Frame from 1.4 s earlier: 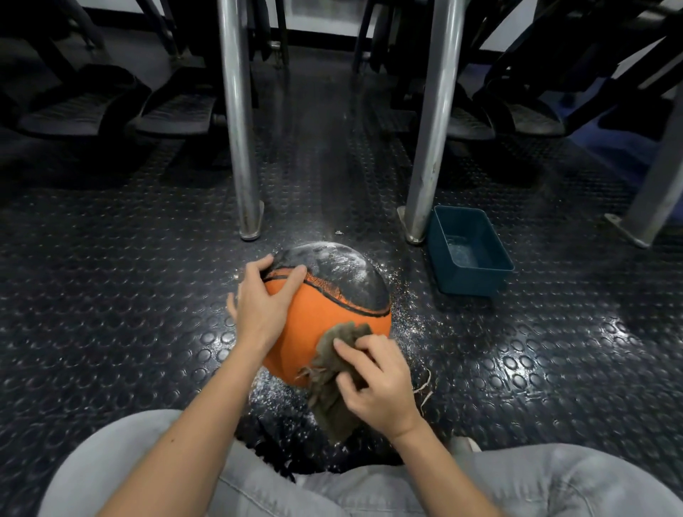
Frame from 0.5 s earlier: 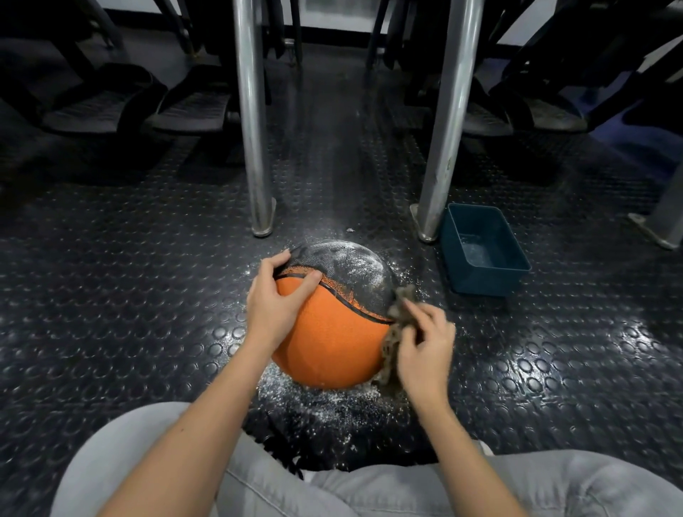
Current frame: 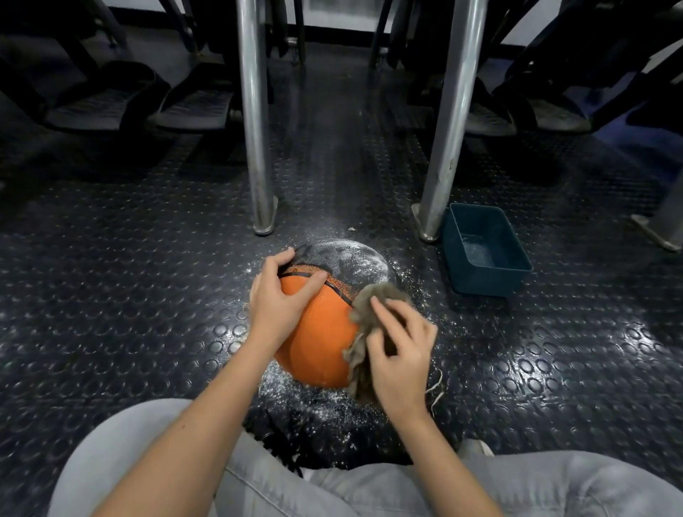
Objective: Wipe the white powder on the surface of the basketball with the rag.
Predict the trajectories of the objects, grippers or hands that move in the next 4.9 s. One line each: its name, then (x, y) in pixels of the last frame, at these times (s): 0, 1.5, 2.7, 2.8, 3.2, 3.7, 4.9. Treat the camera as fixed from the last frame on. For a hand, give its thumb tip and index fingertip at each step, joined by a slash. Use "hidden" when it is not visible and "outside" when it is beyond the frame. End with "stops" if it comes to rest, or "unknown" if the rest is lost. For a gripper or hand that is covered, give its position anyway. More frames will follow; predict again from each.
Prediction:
orange and black ball: (335, 313) (353, 311) (366, 323) (356, 328) (371, 334) (373, 323) (377, 312)
olive-gray rag: (367, 334) (414, 331) (434, 336) (420, 342) (413, 355) (430, 327) (407, 317)
left hand: (323, 272)/(297, 250) (355, 282)/(324, 258) (349, 347)/(317, 268) (335, 363)/(305, 273) (374, 364)/(334, 271) (376, 340)/(336, 254) (381, 318)/(336, 248)
right hand: (375, 323)/(371, 297) (432, 308)/(427, 296) (433, 302)/(435, 285) (413, 314)/(417, 293) (414, 317)/(409, 295) (438, 299)/(435, 270) (421, 306)/(404, 288)

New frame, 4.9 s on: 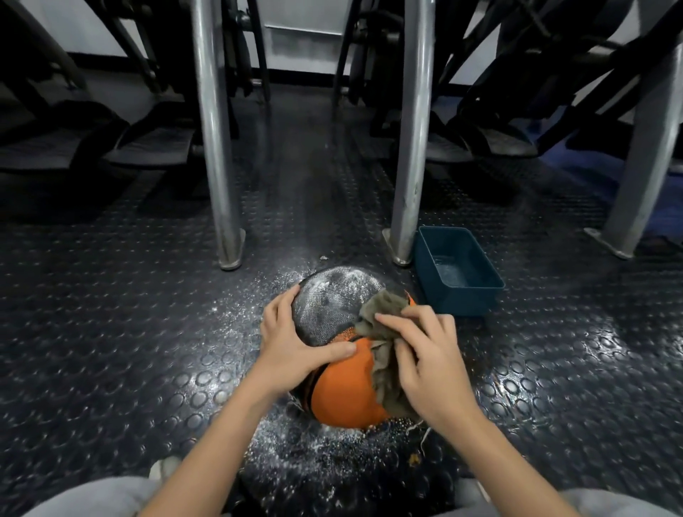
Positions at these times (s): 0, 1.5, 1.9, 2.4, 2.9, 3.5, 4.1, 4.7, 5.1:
orange and black ball: (352, 345) (369, 345) (370, 344) (371, 344) (370, 343) stops
olive-gray rag: (385, 349) (416, 341) (423, 340) (423, 345) (430, 346) (411, 350) (393, 349) (374, 350) (404, 353)
left hand: (357, 352)/(306, 279) (375, 367)/(341, 283) (377, 368)/(337, 286) (378, 367)/(336, 286) (373, 361)/(330, 283) (371, 362)/(327, 284) (366, 360)/(324, 284) (367, 354)/(322, 283) (373, 356)/(323, 282)
right hand: (399, 335)/(379, 317) (435, 314)/(415, 294) (442, 308)/(422, 288) (445, 311)/(429, 291) (451, 315)/(438, 293) (435, 321)/(421, 298) (411, 330)/(399, 308) (389, 348)/(374, 326) (427, 330)/(416, 306)

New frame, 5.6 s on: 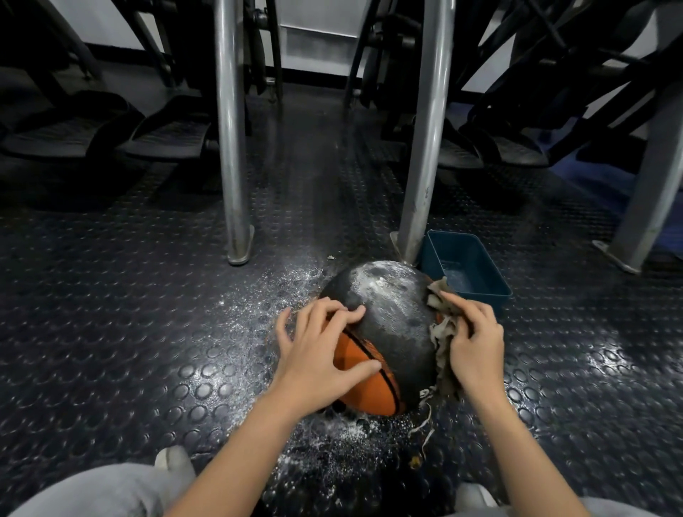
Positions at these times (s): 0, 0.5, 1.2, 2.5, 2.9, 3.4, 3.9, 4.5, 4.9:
olive-gray rag: (442, 336) (401, 334) (433, 340) (389, 322) (437, 325) (436, 335) (445, 335) (401, 319) (386, 324)
left hand: (385, 365)/(367, 301) (386, 373)/(359, 291) (402, 379)/(371, 295) (393, 366)/(356, 285) (398, 367)/(360, 288) (395, 362)/(353, 284) (395, 357)/(365, 290) (387, 367)/(350, 283) (383, 362)/(348, 283)
right hand: (461, 319)/(438, 292) (422, 345)/(399, 322) (460, 320)/(446, 297) (405, 336)/(405, 302) (455, 319)/(464, 296) (451, 334)/(461, 309) (459, 329)/(463, 305) (417, 322)/(412, 295) (407, 339)/(393, 313)

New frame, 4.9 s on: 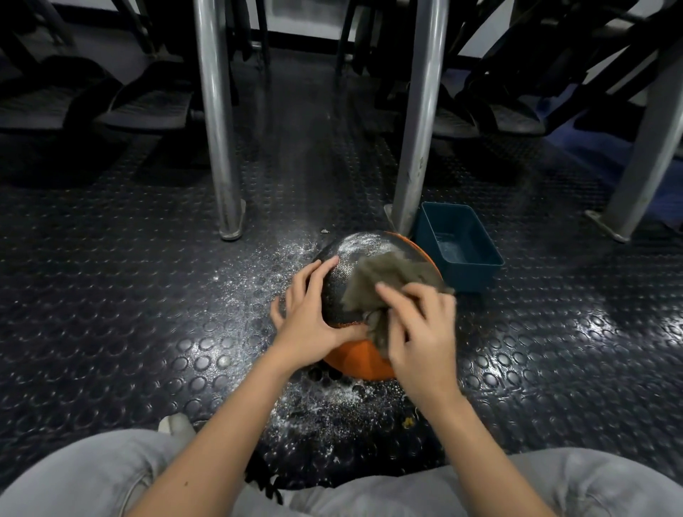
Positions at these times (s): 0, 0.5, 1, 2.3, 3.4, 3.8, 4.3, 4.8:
orange and black ball: (372, 305) (372, 304) (372, 301) (370, 301) (369, 300) (370, 299) (371, 298) (358, 307)
olive-gray rag: (380, 293) (380, 290) (423, 289) (378, 301) (409, 296) (423, 294) (442, 307) (434, 266)
left hand: (377, 330)/(341, 253) (376, 328)/(340, 255) (381, 325)/(339, 254) (369, 322)/(336, 254) (375, 325)/(335, 256) (374, 323)/(334, 255) (373, 322)/(333, 256) (367, 311)/(321, 256)
right hand: (401, 307)/(386, 281) (404, 298)/(388, 275) (442, 284)/(435, 258) (390, 306)/(378, 283) (437, 275)/(422, 251) (450, 276)/(437, 250) (457, 297)/(449, 276) (468, 258)/(453, 227)

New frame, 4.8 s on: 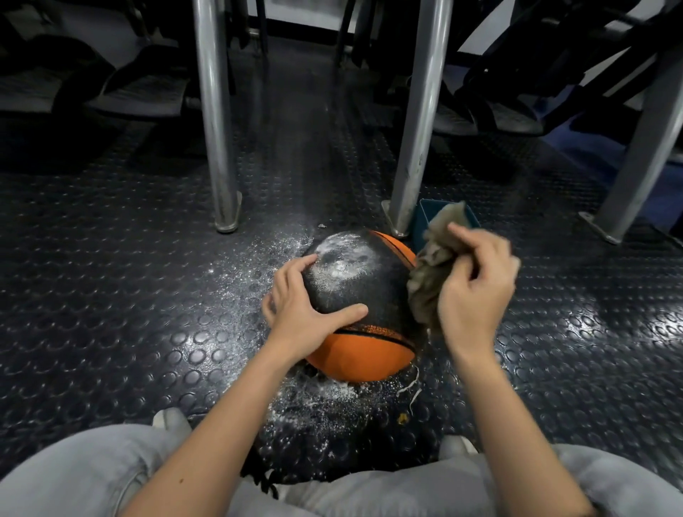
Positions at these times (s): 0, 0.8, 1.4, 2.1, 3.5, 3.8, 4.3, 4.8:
orange and black ball: (359, 304) (377, 316) (381, 314) (376, 322) (372, 312) stops
olive-gray rag: (435, 264) (451, 341) (441, 290) (404, 299) (435, 308) (422, 299) (414, 279) (370, 279)
left hand: (368, 308)/(322, 252) (401, 335)/(332, 265) (388, 328)/(344, 265) (383, 351)/(361, 265) (384, 321)/(349, 249) (381, 314)/(344, 247) (394, 320)/(352, 249) (391, 325)/(351, 254)
right hand: (469, 258)/(455, 226) (445, 315)/(434, 313) (448, 274)/(431, 252) (422, 283)/(392, 263) (457, 298)/(453, 275) (447, 283)/(437, 258) (433, 258)/(417, 237) (383, 257)/(363, 245)

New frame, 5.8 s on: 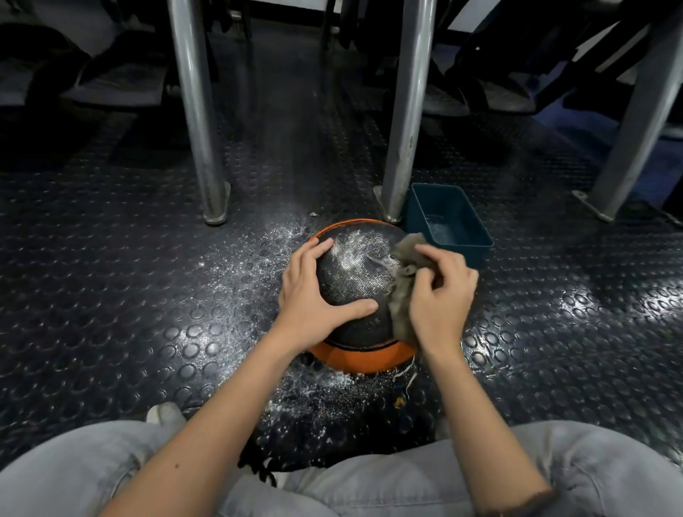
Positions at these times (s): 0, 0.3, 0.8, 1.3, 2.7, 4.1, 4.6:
olive-gray rag: (407, 285) (414, 296) (430, 278) (434, 279) (423, 271) (394, 282) (405, 285)
left hand: (381, 304)/(336, 236) (384, 306)/(335, 239) (377, 317)/(341, 257) (373, 323)/(347, 238) (379, 326)/(350, 242) (374, 319)/(342, 241) (374, 308)/(334, 236)
right hand: (427, 270)/(413, 249) (436, 289)/(427, 262) (440, 249)/(428, 234) (440, 252)/(426, 237) (440, 247)/(425, 227) (415, 262)/(398, 241) (430, 271)/(416, 246)

